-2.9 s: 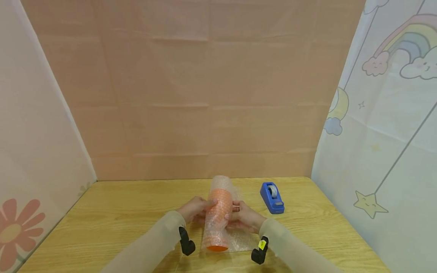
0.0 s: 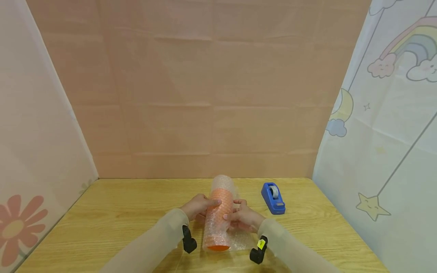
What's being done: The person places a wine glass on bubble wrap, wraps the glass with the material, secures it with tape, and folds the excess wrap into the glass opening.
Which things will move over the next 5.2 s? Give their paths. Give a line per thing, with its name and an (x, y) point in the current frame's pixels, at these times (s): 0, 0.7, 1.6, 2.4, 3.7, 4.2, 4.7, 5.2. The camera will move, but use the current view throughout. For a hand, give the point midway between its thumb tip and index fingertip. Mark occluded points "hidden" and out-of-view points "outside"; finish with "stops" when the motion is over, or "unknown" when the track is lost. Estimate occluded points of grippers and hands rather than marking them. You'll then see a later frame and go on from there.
left hand: (218, 206) (219, 207) (219, 207) (217, 206) (219, 209) (222, 209) (12, 220) unknown

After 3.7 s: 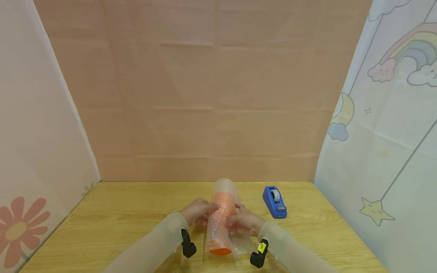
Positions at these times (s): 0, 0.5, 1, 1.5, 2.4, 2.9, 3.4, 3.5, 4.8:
left hand: (221, 212) (224, 212) (11, 224) unknown

